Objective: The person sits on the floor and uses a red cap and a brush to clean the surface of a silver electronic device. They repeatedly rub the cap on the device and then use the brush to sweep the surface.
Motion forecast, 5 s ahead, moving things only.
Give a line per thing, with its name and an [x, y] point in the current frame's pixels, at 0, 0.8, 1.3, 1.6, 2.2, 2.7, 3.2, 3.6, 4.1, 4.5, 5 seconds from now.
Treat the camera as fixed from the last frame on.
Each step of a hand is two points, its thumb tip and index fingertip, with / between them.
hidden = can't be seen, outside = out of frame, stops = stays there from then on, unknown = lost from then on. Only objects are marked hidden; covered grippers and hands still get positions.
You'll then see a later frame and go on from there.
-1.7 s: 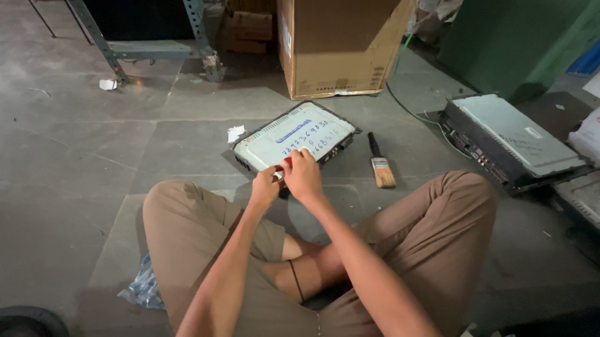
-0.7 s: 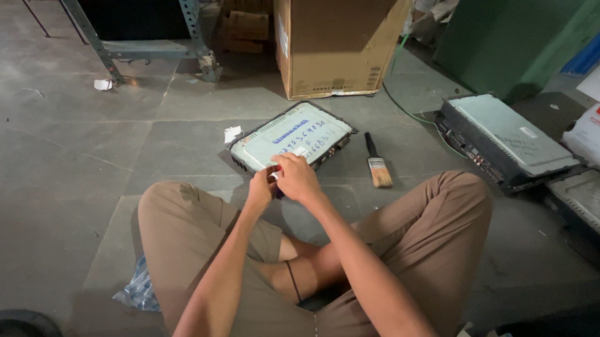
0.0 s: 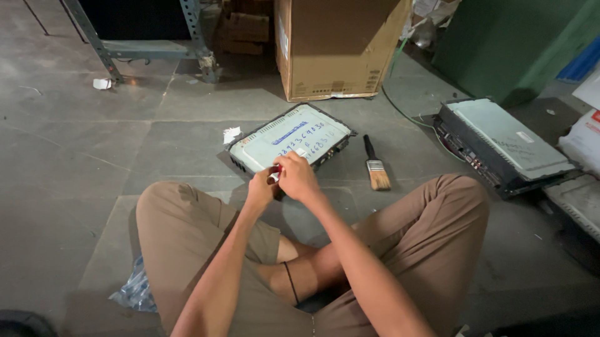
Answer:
black-handled paintbrush: [374, 164] [374, 164] [370, 158] [352, 179] [372, 151] [368, 147] [373, 143] [369, 145] [365, 149] [355, 154] [349, 159]
right hand: [280, 168]/[278, 161] [280, 170]/[275, 163] [352, 172]/[369, 155] [352, 164]/[366, 155] [374, 137]/[379, 133] [368, 136]/[370, 131] [371, 133]/[374, 128] [373, 135]/[375, 132] [371, 138]/[368, 141] [360, 142]/[357, 147] [349, 154]/[348, 153]

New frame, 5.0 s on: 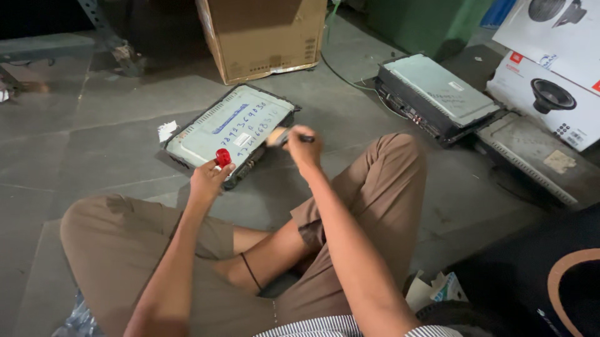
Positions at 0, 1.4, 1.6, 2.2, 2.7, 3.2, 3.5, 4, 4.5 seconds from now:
black-handled paintbrush: [289, 138] [273, 153] [272, 153] [273, 157] [288, 138] [286, 140] [280, 142] [317, 126] [308, 122]
right hand: [290, 132]/[290, 131] [284, 140]/[276, 144] [281, 139]/[277, 144] [282, 141]/[279, 145] [293, 130]/[291, 131] [291, 131]/[288, 133] [291, 131]/[286, 136] [313, 118]/[313, 119] [311, 118]/[312, 119]

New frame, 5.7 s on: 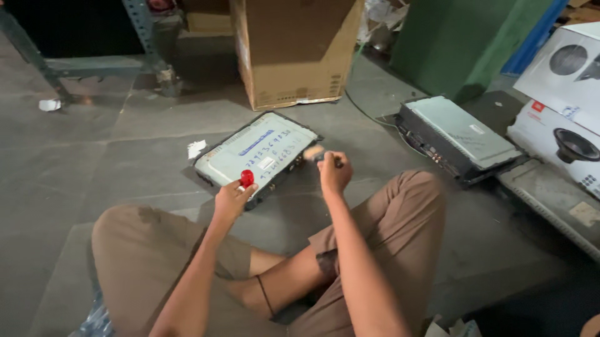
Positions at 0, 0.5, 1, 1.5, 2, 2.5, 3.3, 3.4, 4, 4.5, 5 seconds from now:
black-handled paintbrush: [323, 157] [306, 170] [331, 155] [328, 155] [327, 157] [304, 174] [304, 166] [307, 163] [314, 162] [317, 159] [298, 174]
right hand: [327, 153]/[323, 157] [315, 160]/[314, 165] [336, 150]/[334, 153] [332, 151]/[329, 155] [333, 152]/[328, 155] [315, 163]/[311, 169] [317, 154]/[311, 162] [315, 153]/[309, 161] [322, 155]/[315, 161] [326, 152]/[322, 158] [315, 159]/[311, 163]

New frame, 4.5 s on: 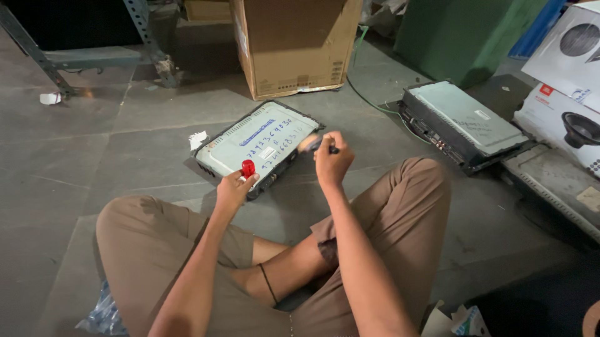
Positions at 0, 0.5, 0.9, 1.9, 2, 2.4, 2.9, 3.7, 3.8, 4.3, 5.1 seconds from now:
black-handled paintbrush: [318, 144] [299, 160] [295, 168] [311, 153] [304, 160] [299, 165] [291, 166] [313, 146] [298, 158] [282, 176] [299, 147]
right hand: [327, 137]/[323, 143] [316, 145]/[313, 148] [313, 148]/[310, 152] [324, 142]/[321, 148] [315, 145]/[313, 151] [313, 149]/[309, 154] [307, 145]/[305, 154] [310, 137]/[312, 142] [305, 143]/[304, 149] [293, 151]/[290, 160] [325, 132]/[318, 142]

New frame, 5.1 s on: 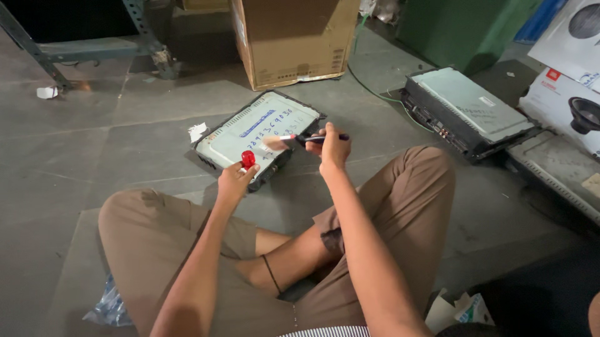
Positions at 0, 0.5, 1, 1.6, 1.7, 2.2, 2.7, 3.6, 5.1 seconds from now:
black-handled paintbrush: [302, 139] [297, 151] [302, 161] [314, 141] [309, 144] [325, 141] [332, 138] [316, 150] [311, 149]
right hand: [328, 123]/[321, 133] [301, 136]/[299, 143] [308, 144]/[307, 149] [318, 132]/[314, 135] [317, 131]/[315, 138] [330, 133]/[326, 139] [331, 132]/[328, 137] [323, 138]/[317, 147] [324, 138]/[320, 144]

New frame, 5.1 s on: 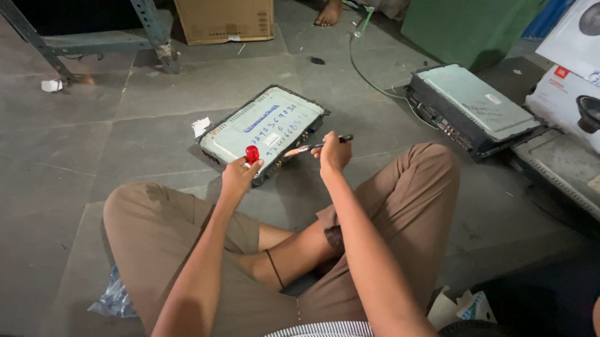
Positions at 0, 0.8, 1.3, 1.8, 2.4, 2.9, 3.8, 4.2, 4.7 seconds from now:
red-handled stubby screwdriver: [252, 155] [250, 156] [250, 157] [253, 158] [262, 161] [264, 161] [287, 154] [291, 151] [294, 181]
black-handled paintbrush: [314, 146] [300, 151] [318, 147] [346, 160] stops
left hand: [261, 162]/[251, 169] [260, 162]/[250, 171] [260, 163]/[252, 172] [264, 165]/[252, 170] [256, 171]/[254, 164] [254, 175]/[254, 169] [256, 175]/[256, 172] [224, 157]/[228, 158] [216, 172]/[221, 169]
right hand: [328, 135]/[323, 141] [312, 136]/[309, 144] [326, 133]/[325, 138] [314, 147]/[322, 143] [257, 157]/[264, 150] [262, 152]/[263, 147] [293, 141]/[297, 143] [303, 143]/[294, 145] [280, 158]/[282, 169]

